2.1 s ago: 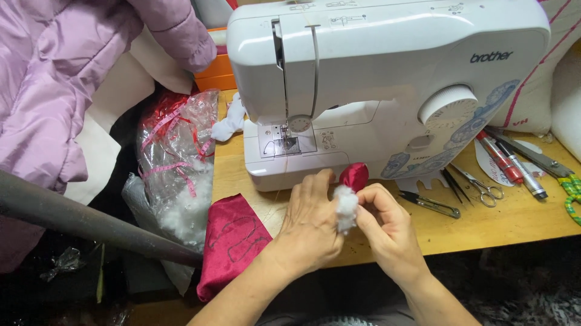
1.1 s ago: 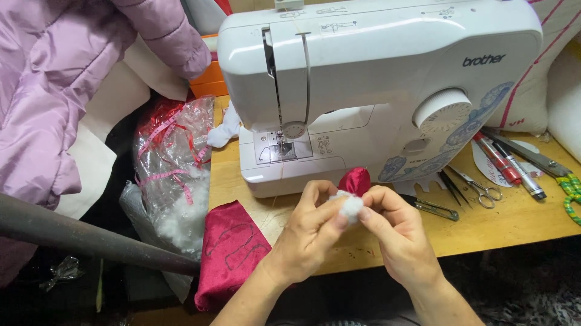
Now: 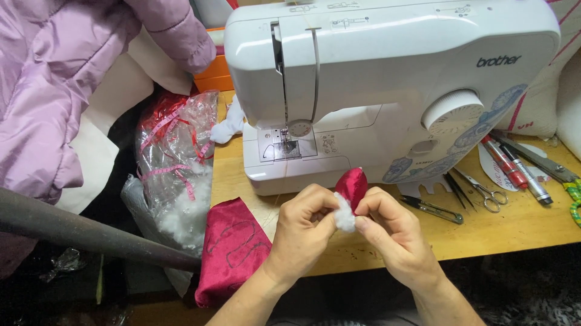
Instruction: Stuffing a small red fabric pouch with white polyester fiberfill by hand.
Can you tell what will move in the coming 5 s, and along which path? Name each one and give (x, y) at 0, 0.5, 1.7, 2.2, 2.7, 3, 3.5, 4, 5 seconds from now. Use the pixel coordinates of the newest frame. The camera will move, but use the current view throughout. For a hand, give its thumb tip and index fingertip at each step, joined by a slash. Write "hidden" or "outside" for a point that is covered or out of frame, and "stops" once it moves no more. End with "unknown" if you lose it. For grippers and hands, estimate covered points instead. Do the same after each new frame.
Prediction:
small red satin pouch: (351, 187) (351, 180) (366, 184) (353, 182) (361, 177) (354, 185) (362, 174) (367, 190) (362, 175)
tuft of white fiberfill: (343, 214) (345, 205) (353, 212) (348, 208) (348, 201) (335, 200) (350, 184) (372, 215) (349, 190)
left hand: (346, 214)/(346, 216) (340, 201)/(344, 196) (355, 219)/(362, 207) (351, 203)/(335, 202) (350, 211)/(357, 212) (343, 206)/(328, 193) (335, 211)/(353, 188) (369, 216)/(371, 211) (345, 189)/(356, 178)
right hand: (359, 220)/(356, 221) (357, 210)/(354, 209) (371, 219)/(368, 217) (359, 219)/(357, 218) (359, 215)/(358, 215) (354, 224)/(352, 224) (366, 206)/(363, 203) (383, 172)/(365, 171) (377, 169)/(345, 173)

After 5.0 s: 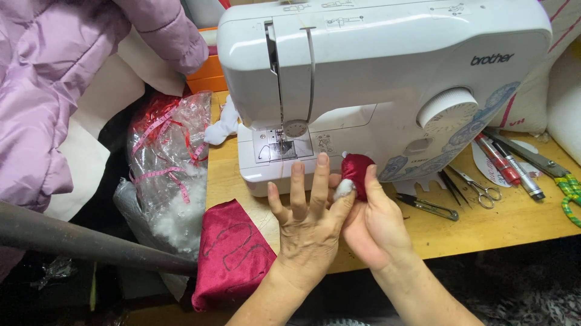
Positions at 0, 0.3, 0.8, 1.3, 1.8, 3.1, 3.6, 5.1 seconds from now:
small red satin pouch: (357, 175) (368, 186) (364, 187) (363, 179) (358, 176) (349, 193) (364, 196) (358, 205)
tuft of white fiberfill: (344, 189) (346, 193) (350, 200) hidden hidden hidden hidden hidden
left hand: (341, 189)/(350, 178) (329, 225)/(351, 204) (347, 207)/(352, 204) (349, 203)/(359, 180) (355, 206)/(358, 189) (340, 191)/(332, 194) (345, 203)/(350, 193) (342, 202)/(351, 187)
right hand: (372, 168)/(339, 173) (389, 175)/(354, 163) (372, 171)/(361, 157) (375, 161)/(352, 158) (377, 165)/(361, 153) (344, 206)/(338, 170) (372, 166)/(363, 168) (352, 171)/(340, 173)

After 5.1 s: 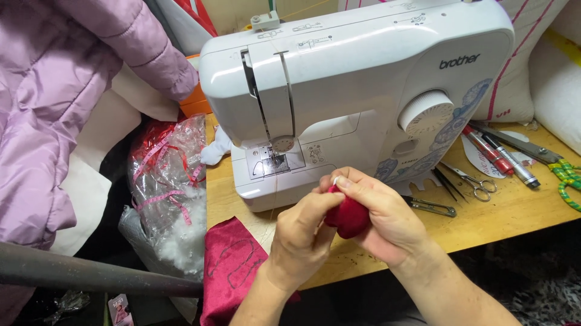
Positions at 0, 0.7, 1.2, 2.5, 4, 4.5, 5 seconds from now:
small red satin pouch: (348, 214) (344, 202) (332, 190) (325, 180) (331, 185) (324, 186) (308, 233)
left hand: (332, 213)/(338, 197) (333, 212)/(325, 207) (319, 210)/(313, 188) (320, 202)/(314, 201) (326, 205)/(325, 200) (324, 218)/(330, 213) (323, 238)/(320, 224)
right hand: (339, 181)/(328, 184) (345, 174)/(340, 177) (347, 199)/(340, 176) (336, 204)/(333, 194) (331, 206)/(332, 200) (337, 202)/(338, 197) (331, 230)/(332, 222)

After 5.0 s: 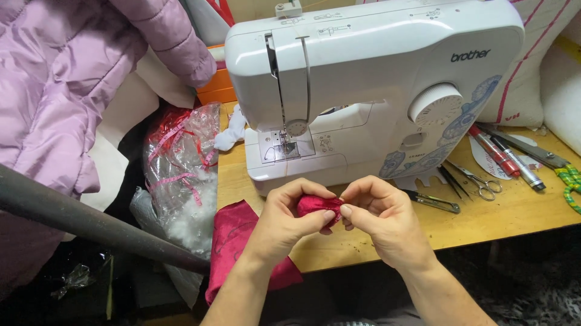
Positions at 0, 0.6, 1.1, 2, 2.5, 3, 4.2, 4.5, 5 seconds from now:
small red satin pouch: (319, 209) (320, 219) (314, 220) (308, 227) (307, 220) (319, 218) (346, 218) (343, 221) (341, 218)
left hand: (333, 213)/(331, 201) (334, 219)/(332, 203) (329, 216)/(321, 208) (329, 233)/(321, 222) (323, 224)/(314, 210) (323, 218)/(321, 199) (341, 216)/(341, 204) (345, 212)/(340, 210) (350, 212)/(346, 210)
right hand: (341, 208)/(342, 200) (338, 233)/(337, 213) (341, 229)/(334, 214) (329, 219)/(330, 214) (331, 230)/(327, 213) (343, 217)/(338, 203) (362, 209)/(360, 210) (356, 208)/(362, 215) (357, 205)/(364, 215)

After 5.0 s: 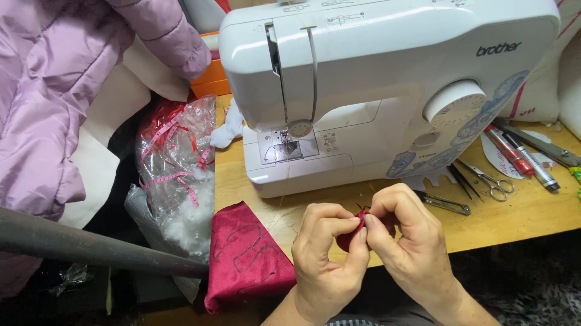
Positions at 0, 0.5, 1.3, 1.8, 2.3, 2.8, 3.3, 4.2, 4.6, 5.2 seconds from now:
small red satin pouch: (351, 232) (347, 222) (331, 231) (328, 232) (323, 230) (321, 211) (289, 208) (265, 171) (282, 224) (296, 237)
left hand: (361, 225)/(357, 225) (358, 234)/(364, 218) (346, 230)/(355, 224) (341, 232)/(351, 225) (334, 240)/(344, 219) (315, 229)/(307, 180) (295, 221)/(295, 191) (274, 175)/(263, 152) (287, 209)/(282, 208) (305, 226)/(300, 223)
right hand: (368, 216)/(376, 227) (367, 221)/(367, 226) (377, 223)/(360, 218) (349, 239)/(351, 223) (344, 240)/(351, 238) (342, 215)/(342, 212) (316, 217)/(315, 212) (291, 171)/(288, 169) (310, 215)/(306, 200) (321, 214)/(328, 234)

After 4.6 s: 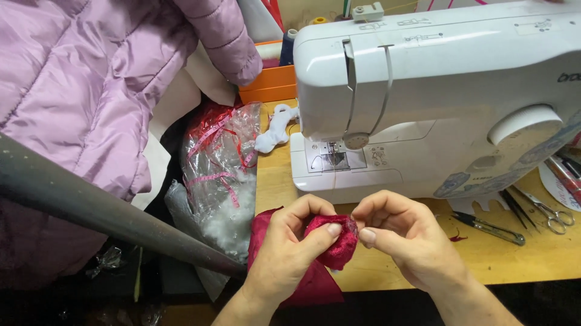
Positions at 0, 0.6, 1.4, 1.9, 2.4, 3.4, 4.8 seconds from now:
small red satin pouch: (332, 239) (345, 253) (351, 250) (354, 248) (358, 268) (354, 240) (341, 220)
left hand: (339, 225)/(334, 223) (355, 244)/(351, 240) (365, 252)/(360, 234) (369, 252)/(370, 241) (374, 263)/(369, 260) (365, 257)/(361, 227) (340, 225)/(353, 201)
right hand: (360, 233)/(356, 217) (371, 233)/(377, 254) (376, 240)/(373, 247) (374, 244)/(387, 252) (388, 269)/(383, 269) (374, 238)/(377, 243) (359, 237)/(359, 232)

